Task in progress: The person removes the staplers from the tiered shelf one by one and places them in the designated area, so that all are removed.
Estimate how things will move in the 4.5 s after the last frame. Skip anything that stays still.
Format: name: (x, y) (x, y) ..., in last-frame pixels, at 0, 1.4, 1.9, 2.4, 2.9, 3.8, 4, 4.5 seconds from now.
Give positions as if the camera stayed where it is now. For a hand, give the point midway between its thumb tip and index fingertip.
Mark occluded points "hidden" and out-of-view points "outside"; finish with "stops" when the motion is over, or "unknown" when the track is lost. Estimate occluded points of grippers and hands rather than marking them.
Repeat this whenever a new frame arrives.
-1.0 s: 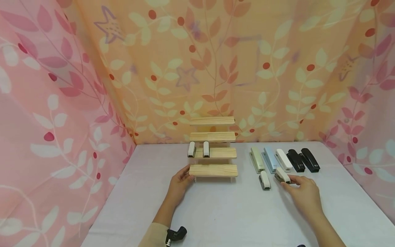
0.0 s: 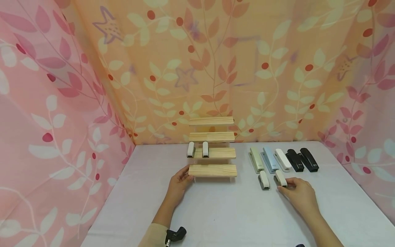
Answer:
small white stapler: (206, 150) (206, 150) (206, 150) (206, 150) (206, 150) (208, 148) (209, 148) (226, 149)
right hand: (283, 186) (264, 163) (227, 156) (206, 155) (203, 155) (206, 155) (208, 155) (226, 157)

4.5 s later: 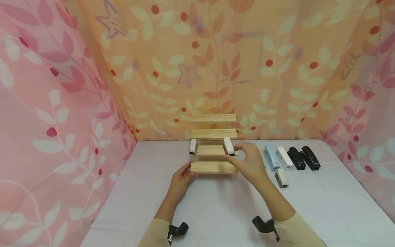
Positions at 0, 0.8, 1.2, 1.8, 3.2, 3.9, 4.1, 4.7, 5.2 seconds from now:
small white stapler: (228, 146) (274, 154) (291, 160) (299, 168) (296, 176) stops
right hand: (229, 154) (276, 163) (294, 167) (303, 174) (298, 181) (298, 183) (300, 181) (294, 168) (262, 158)

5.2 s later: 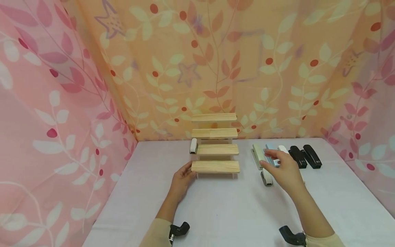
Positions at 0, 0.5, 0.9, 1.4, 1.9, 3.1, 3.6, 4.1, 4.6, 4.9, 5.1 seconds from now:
small white stapler: (194, 145) (194, 145) (194, 145) (194, 145) (194, 145) (196, 146) (197, 146) (201, 146) (212, 147) (225, 148) (230, 149)
right hand: (263, 157) (232, 154) (214, 154) (199, 153) (192, 151) (195, 150) (198, 150) (202, 150) (215, 151) (228, 153) (234, 153)

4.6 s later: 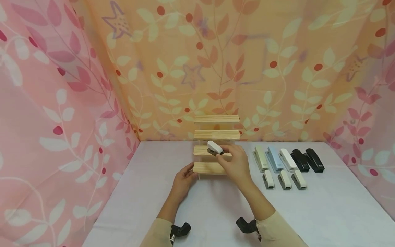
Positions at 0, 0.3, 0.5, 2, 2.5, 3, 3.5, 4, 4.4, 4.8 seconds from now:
small white stapler: (215, 148) (228, 150) (233, 151) (302, 160) (312, 162) (316, 169) (316, 174) (315, 176) stops
right hand: (217, 153) (231, 154) (237, 155) (309, 163) (320, 167) (323, 173) (324, 178) (322, 181) (321, 184) (320, 185)

